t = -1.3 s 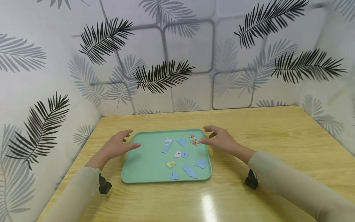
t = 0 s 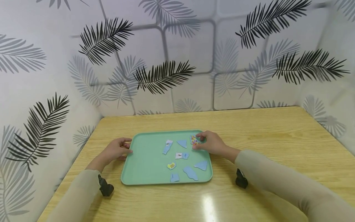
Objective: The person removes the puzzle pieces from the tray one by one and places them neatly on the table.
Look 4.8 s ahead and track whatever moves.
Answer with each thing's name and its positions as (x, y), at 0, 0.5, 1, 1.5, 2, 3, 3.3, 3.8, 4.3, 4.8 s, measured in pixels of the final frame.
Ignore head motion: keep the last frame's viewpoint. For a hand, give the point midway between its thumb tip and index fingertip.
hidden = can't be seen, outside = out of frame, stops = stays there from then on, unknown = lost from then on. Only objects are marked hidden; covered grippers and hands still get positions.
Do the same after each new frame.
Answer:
multicolored patterned puzzle piece: (194, 141) (195, 140) (194, 140) (195, 140) (196, 138) (206, 128) (209, 126) (212, 124) (212, 122) (213, 121)
right hand: (194, 140) (194, 139) (194, 139) (194, 139) (195, 137) (207, 128) (209, 126) (213, 124) (213, 122) (214, 120)

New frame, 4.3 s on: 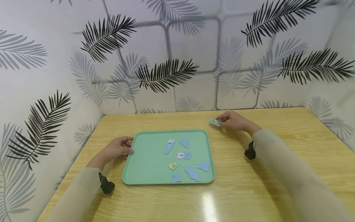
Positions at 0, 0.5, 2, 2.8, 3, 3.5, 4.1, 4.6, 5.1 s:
right hand: (216, 122) (217, 120) (218, 120) (218, 118) (218, 118) (214, 126) (208, 138) (204, 148) (202, 157)

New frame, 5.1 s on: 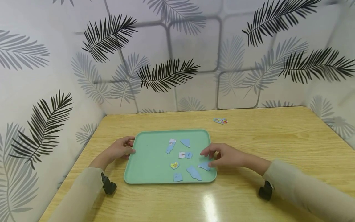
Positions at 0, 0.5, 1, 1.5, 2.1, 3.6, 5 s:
blue triangular puzzle piece: (205, 166) (205, 166) (205, 165) (205, 165) (205, 160) (224, 133) (224, 127)
right hand: (203, 156) (202, 162) (202, 164) (203, 164) (201, 159) (219, 132) (220, 126)

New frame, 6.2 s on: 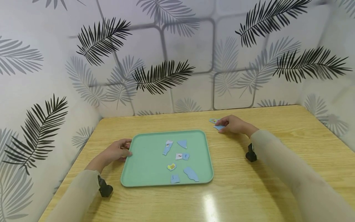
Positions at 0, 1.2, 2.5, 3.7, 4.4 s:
right hand: (215, 127) (215, 126) (203, 133) (184, 138) (183, 142)

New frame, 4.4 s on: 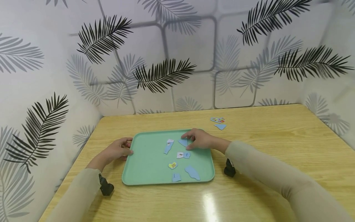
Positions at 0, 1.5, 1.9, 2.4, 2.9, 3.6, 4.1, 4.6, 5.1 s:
blue triangular puzzle piece: (184, 142) (186, 140) (190, 139) (198, 138) (206, 135) (216, 132) (221, 133) stops
right hand: (184, 141) (187, 140) (190, 138) (197, 136) (205, 133) (214, 131) (219, 131) stops

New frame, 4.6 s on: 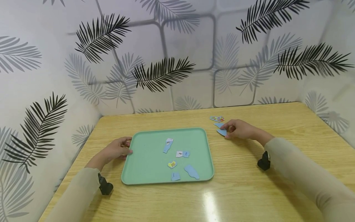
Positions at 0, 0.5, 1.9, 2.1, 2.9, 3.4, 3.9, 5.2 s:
right hand: (220, 131) (221, 132) (220, 132) (220, 131) (216, 129) (206, 132) (196, 138) (182, 150)

